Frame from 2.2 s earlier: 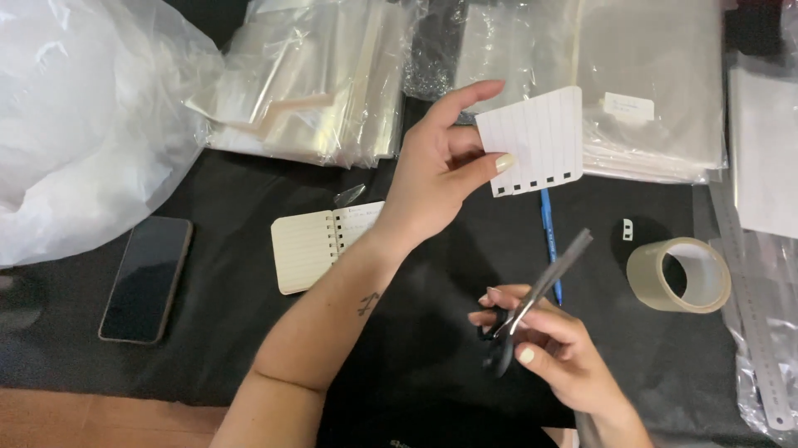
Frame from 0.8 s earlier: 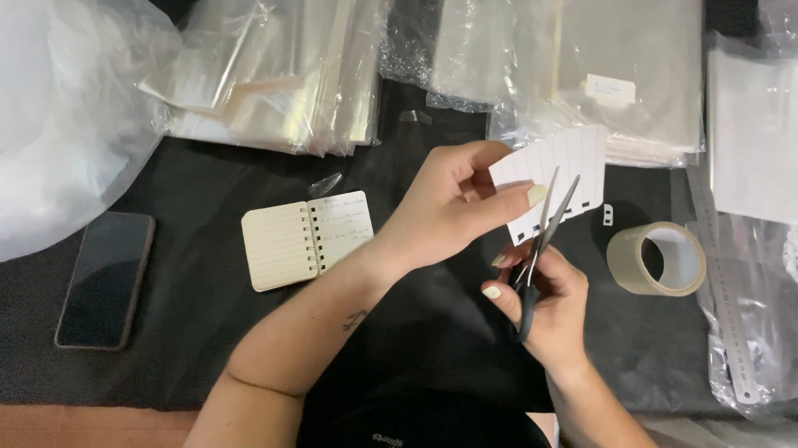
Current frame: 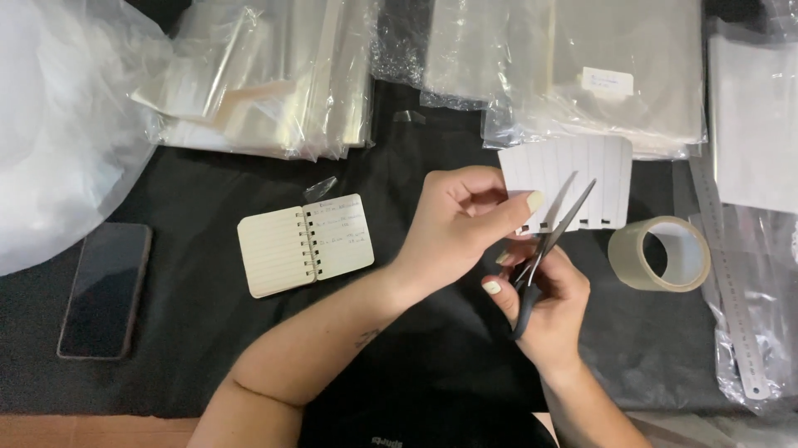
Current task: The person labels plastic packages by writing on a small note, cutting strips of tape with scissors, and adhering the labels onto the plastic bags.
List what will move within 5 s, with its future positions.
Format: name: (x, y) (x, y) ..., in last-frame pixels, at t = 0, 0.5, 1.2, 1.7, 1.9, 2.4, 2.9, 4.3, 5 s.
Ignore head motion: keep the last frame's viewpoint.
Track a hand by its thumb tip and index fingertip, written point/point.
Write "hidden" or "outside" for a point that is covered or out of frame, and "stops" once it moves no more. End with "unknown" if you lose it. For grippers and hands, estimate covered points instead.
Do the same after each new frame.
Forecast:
black-handled scissors: (539, 261) (533, 278) (527, 279) (527, 278) (527, 278) (528, 277) (530, 269) (532, 264) (539, 263)
white lined paper, first label: (567, 184) (569, 202) (558, 200) (561, 203) (562, 203) (563, 202) (563, 200) (563, 204) (557, 213)
left hand: (536, 199)/(531, 214) (530, 207)/(501, 238) (527, 202)/(492, 230) (527, 202)/(490, 230) (527, 202)/(489, 230) (529, 203)/(498, 232) (528, 202)/(486, 228) (529, 207)/(499, 234) (541, 221)/(517, 247)
right hand: (490, 281)/(506, 252) (489, 304)/(502, 278) (484, 306)/(496, 278) (484, 304)/(496, 277) (485, 304)/(497, 278) (485, 303)/(496, 278) (486, 302)/(500, 281) (485, 300)/(502, 286) (493, 295)/(509, 284)

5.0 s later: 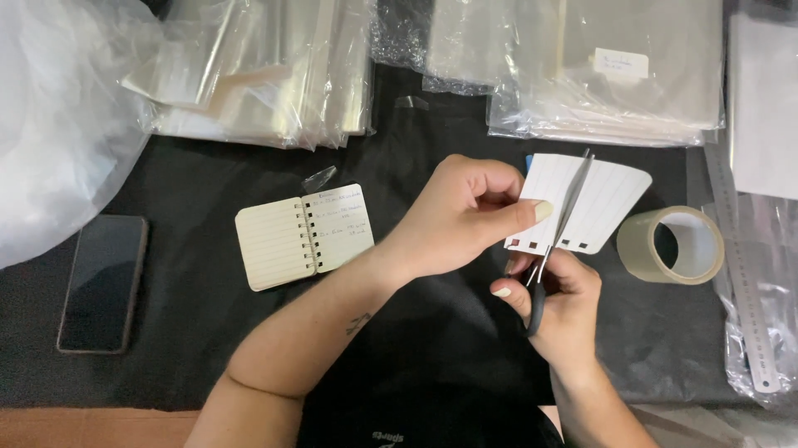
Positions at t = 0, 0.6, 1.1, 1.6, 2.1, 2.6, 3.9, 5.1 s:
black-handled scissors: (546, 254) (542, 255) (656, 226) (554, 260) (558, 255) (559, 252) (594, 215) (594, 215)
blue ballpoint pen: hidden hidden (541, 240) (541, 240) (541, 240) (541, 240) (541, 240) (564, 232)
white lined paper, first label: (567, 203) (543, 197) (543, 186) (545, 184) (542, 182) (540, 181) (452, 283) (471, 247)
left hand: (550, 211)/(523, 238) (539, 207)/(534, 223) (548, 211)/(557, 194) (557, 210)/(563, 189) (556, 209)/(563, 189) (551, 206)/(561, 188) (429, 301)/(421, 298) (482, 347)/(465, 277)
right hand: (498, 288)/(514, 275) (491, 270)/(518, 268) (583, 218)/(613, 225) (502, 274)/(521, 279) (507, 272)/(524, 276) (503, 272)/(525, 279) (532, 246)/(548, 266) (486, 234)/(486, 233)

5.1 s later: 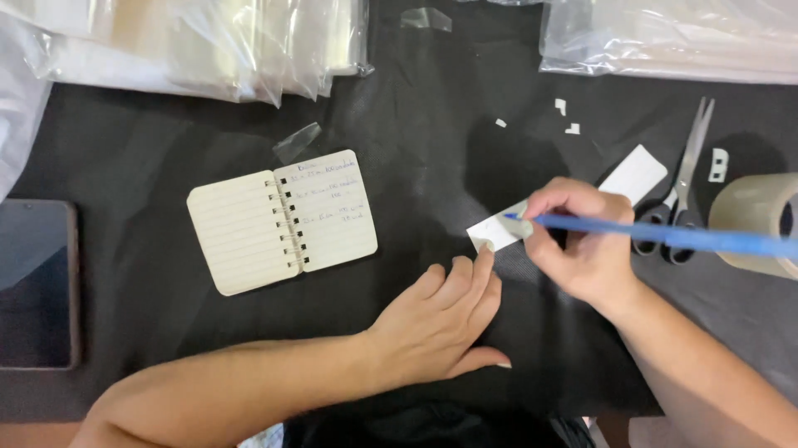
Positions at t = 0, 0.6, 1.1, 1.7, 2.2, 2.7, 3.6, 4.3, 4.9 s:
blue ballpoint pen: (655, 233) (617, 238) (606, 251) (604, 238) (598, 235) (598, 233) (600, 234) (605, 232) (607, 227)
left hand: (512, 362)/(492, 274) (497, 344)/(489, 277) (500, 342)/(490, 280) (497, 342)/(494, 281) (501, 336)/(495, 275) (500, 337)/(496, 276) (500, 336)/(495, 278) (497, 345)/(500, 275) (496, 344)/(499, 277)
right hand: (524, 217)/(525, 217) (516, 232)/(517, 236) (518, 254)/(507, 252) (514, 239)/(501, 238) (512, 237)/(502, 243) (507, 238)/(502, 243) (516, 235)/(507, 238) (527, 235)/(514, 236) (528, 233)/(520, 233)

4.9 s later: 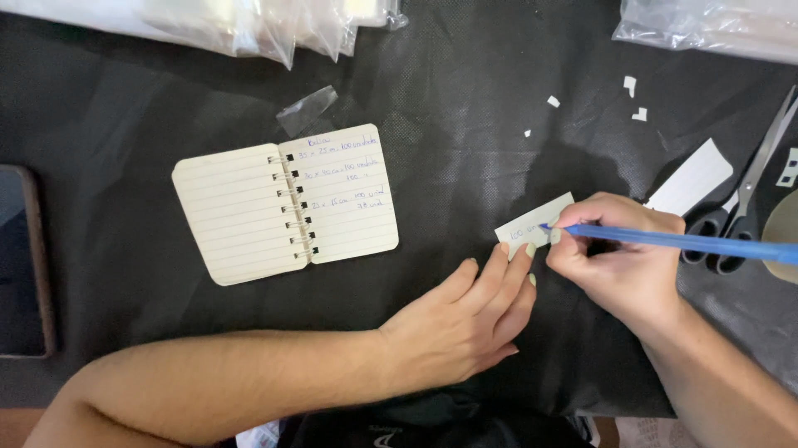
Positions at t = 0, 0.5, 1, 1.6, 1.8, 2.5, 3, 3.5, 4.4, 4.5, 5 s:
blue ballpoint pen: (673, 240) (671, 240) (671, 238) (677, 234) (675, 232) (699, 250) (676, 272) (670, 277) (676, 272) stops
right hand: (567, 231)/(559, 231) (569, 231)/(560, 227) (574, 228)/(564, 225) (578, 224)/(574, 218) (584, 226)/(575, 224) (601, 219)/(604, 217) (558, 244)/(557, 253) (546, 244)/(547, 249) stops

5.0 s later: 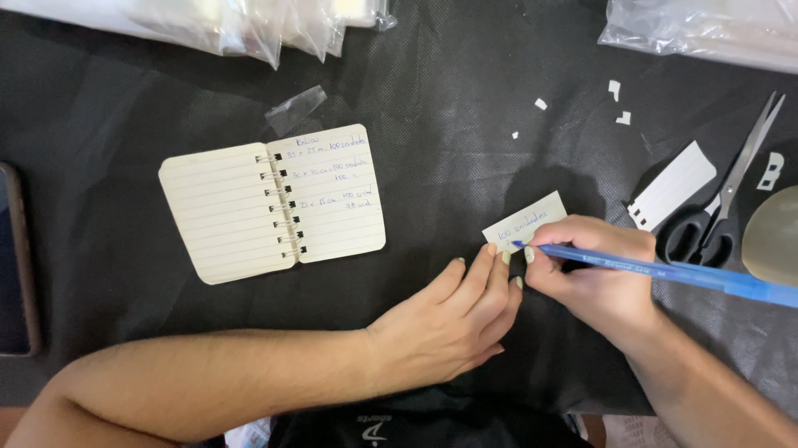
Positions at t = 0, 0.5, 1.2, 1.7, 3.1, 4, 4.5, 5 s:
black-handled scissors: (724, 195) (724, 195) (724, 195) (724, 195) (745, 189) (753, 408) (678, 347) (678, 342)
blue ballpoint pen: (658, 270) (662, 265) (662, 262) (665, 257) (699, 323) stops
white lined paper, second label: (672, 185) (672, 185) (672, 185) (672, 185) (643, 178) (728, 281) (720, 304) (710, 299)
left hand: (504, 348)/(517, 281) (505, 346)/(517, 280) (506, 346)/(518, 280) (504, 346)/(517, 279) (622, 178)/(703, 137) (744, 283)/(702, 248) (738, 303)/(643, 293) (722, 295)/(646, 291)
right hand: (534, 244)/(535, 252) (545, 242)/(540, 248) (552, 236)/(547, 236) (558, 238)/(553, 233) (691, 228)/(721, 192) (660, 368)/(720, 347) (588, 372)/(608, 344) (583, 370)/(607, 340)

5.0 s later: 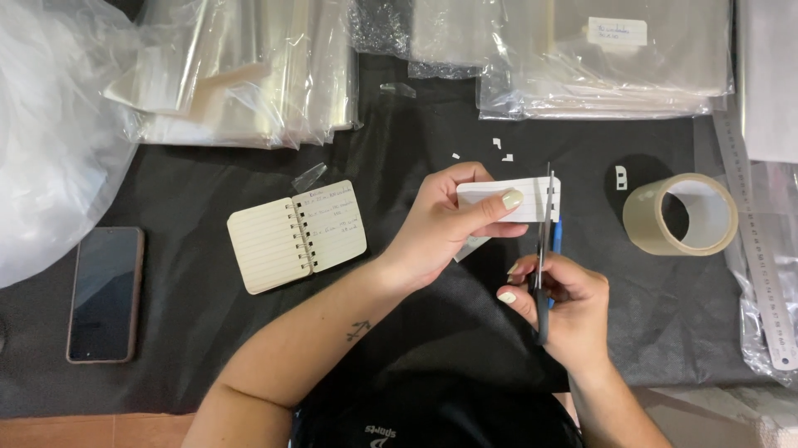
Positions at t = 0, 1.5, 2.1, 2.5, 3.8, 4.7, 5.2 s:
black-handled scissors: (544, 258) (533, 269) (526, 263) (528, 257) (531, 257) (588, 208) (588, 208)
blue ballpoint pen: (556, 243) (556, 243) (556, 243) (556, 243) (556, 243) (556, 243) (569, 283)
white lined paper, second label: (507, 200) (514, 200) (509, 196) (509, 195) (513, 207) (434, 287) (435, 278)
left hand: (515, 199)/(491, 212) (512, 200)/(513, 210) (504, 198)/(507, 212) (505, 198)/(507, 210) (520, 205)/(496, 232) (411, 288)/(409, 295) (412, 302)/(422, 294)
right hand: (499, 294)/(516, 277) (489, 303)/(506, 283) (482, 292)/(500, 277) (484, 289)/(502, 276) (490, 288)/(509, 275) (570, 257)/(593, 268) (556, 287)/(558, 285)

